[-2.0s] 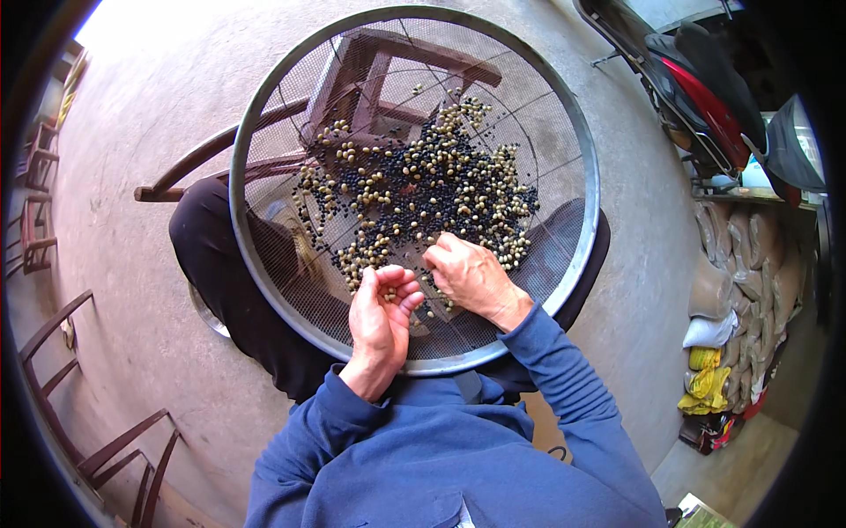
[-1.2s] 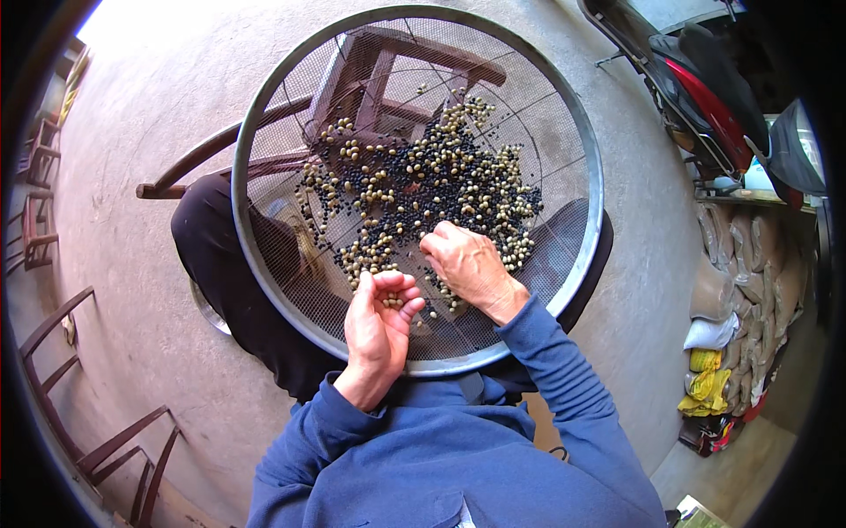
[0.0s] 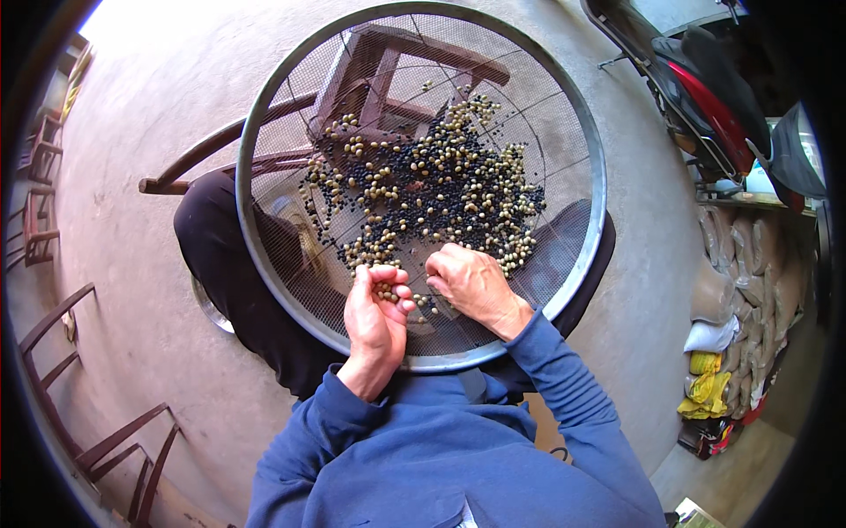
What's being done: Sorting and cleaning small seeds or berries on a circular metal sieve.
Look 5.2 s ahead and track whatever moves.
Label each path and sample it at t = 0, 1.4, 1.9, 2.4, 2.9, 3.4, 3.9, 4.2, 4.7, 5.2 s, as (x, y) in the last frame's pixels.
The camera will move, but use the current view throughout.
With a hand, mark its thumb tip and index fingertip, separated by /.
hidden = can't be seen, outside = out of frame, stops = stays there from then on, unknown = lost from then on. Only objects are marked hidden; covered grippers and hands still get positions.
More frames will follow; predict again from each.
handful of pale yellow beans: (385, 292) (387, 292) (387, 291) (384, 290) (378, 289) (389, 286) (355, 291) (347, 278) stops
left hand: (357, 265)/(387, 272) (361, 266)/(393, 270) (361, 266)/(392, 269) (355, 265)/(387, 267) (347, 266)/(377, 267) (360, 261)/(392, 258) (317, 270)/(351, 266) (311, 258)/(343, 250) (316, 258)/(352, 247) (308, 259)/(339, 249)
right hand: (432, 282)/(434, 273) (441, 285)/(444, 275) (440, 284)/(441, 278) (424, 275)/(419, 266) (413, 294)/(415, 289) (421, 268)/(417, 259) (392, 238)/(390, 233) (396, 239)/(396, 234) (368, 281)/(364, 269) (395, 247)/(396, 246)

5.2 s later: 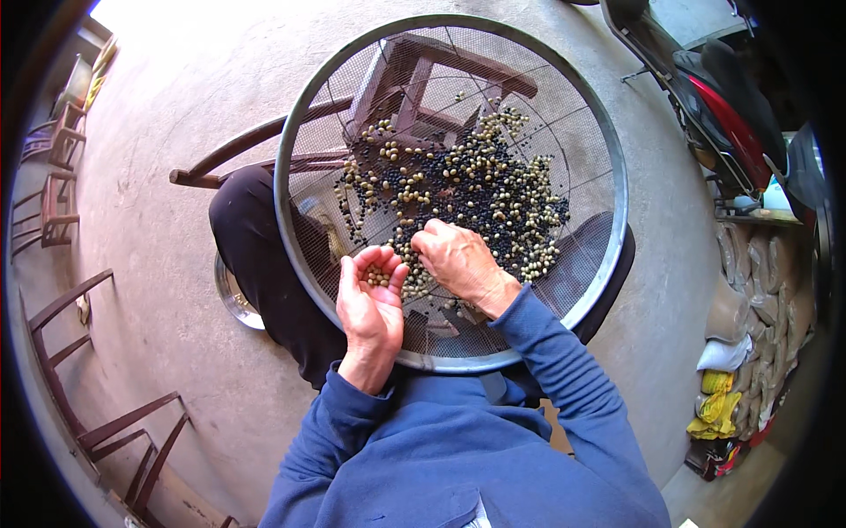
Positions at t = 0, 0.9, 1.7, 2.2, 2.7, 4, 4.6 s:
handful of pale yellow beans: (377, 276) (370, 277) (382, 281) (410, 282) (410, 279) (406, 280) (414, 280)
left hand: (340, 257)/(371, 249) (335, 256)/(364, 254) (351, 256)/(379, 255) (382, 255)/(410, 258) (373, 253)/(413, 251) (372, 256)/(407, 255) (385, 253)/(419, 252)
right hand: (424, 250)/(426, 250) (422, 245)/(422, 239) (507, 190)/(508, 178) (451, 232)/(447, 226) (446, 237)/(445, 231) (456, 245)/(454, 238) (465, 247)/(462, 242)

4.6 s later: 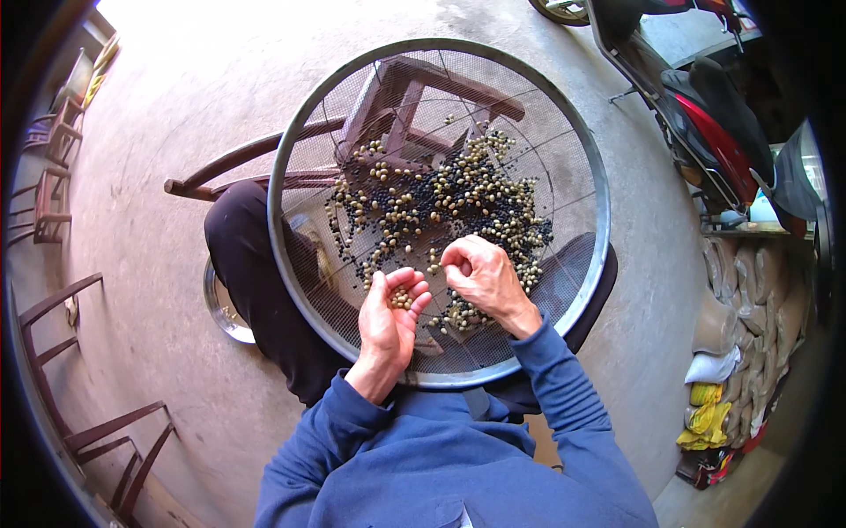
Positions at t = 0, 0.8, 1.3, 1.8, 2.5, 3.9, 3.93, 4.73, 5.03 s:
handful of pale yellow beans: (400, 298) (390, 299) (398, 298) (391, 297) (392, 296) (366, 295) (367, 295) (379, 289) (368, 289)
left hand: (372, 271)/(405, 271) (360, 273)/(395, 273) (368, 273)/(403, 272) (363, 272)/(395, 272) (361, 273)/(396, 272) (332, 273)/(362, 270) (332, 274)/(362, 271) (351, 262)/(387, 259) (334, 264)/(366, 261)
right hand: (450, 266)/(448, 261) (440, 265)/(441, 262) (423, 292)/(421, 288) (435, 271)/(437, 267) (417, 280)/(415, 274) (412, 307)/(414, 294) (412, 306)/(412, 295) (402, 281)/(403, 273) (413, 244)/(416, 238)

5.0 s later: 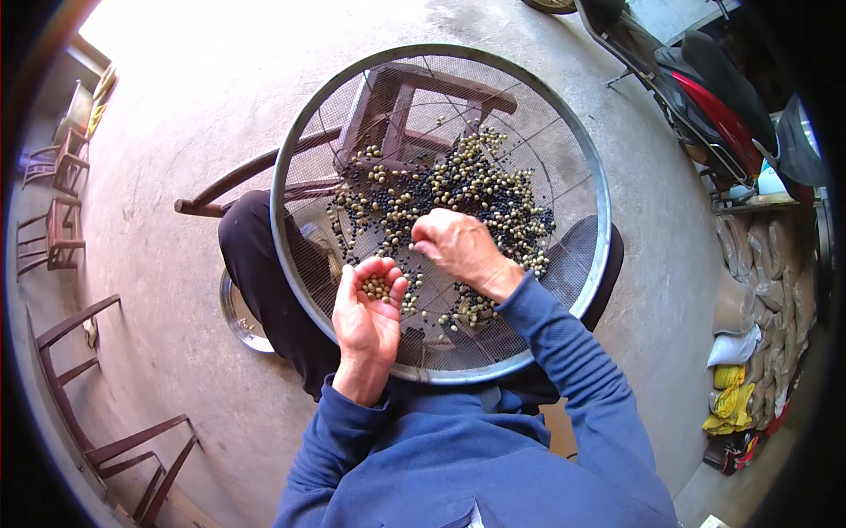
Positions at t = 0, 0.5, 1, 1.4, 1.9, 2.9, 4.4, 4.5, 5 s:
handful of pale yellow beans: (375, 288) (372, 285) (370, 285) (367, 286) (376, 286) (362, 289) (400, 287) stops
left hand: (341, 265)/(372, 261) (340, 263)/(369, 255) (334, 267)/(365, 258) (336, 266)/(365, 259) (343, 263)/(374, 258) (330, 269)/(358, 264) (366, 265)/(400, 262) stops
right hand: (417, 242)/(420, 236) (422, 237)/(421, 236) (424, 257)/(423, 249) (420, 283)/(420, 274) (397, 272)/(395, 268) (450, 243)/(450, 204) (461, 217)/(461, 212) (450, 227)/(452, 220) (451, 226)/(451, 223)

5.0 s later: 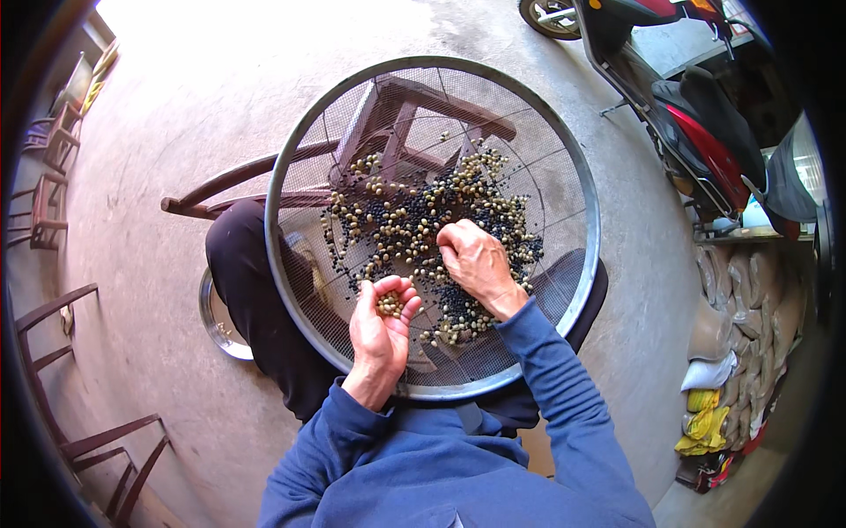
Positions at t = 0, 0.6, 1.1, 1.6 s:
right hand: (443, 246)/(444, 243) (430, 235)/(427, 224) (437, 250)/(438, 248) (428, 235)/(426, 229)

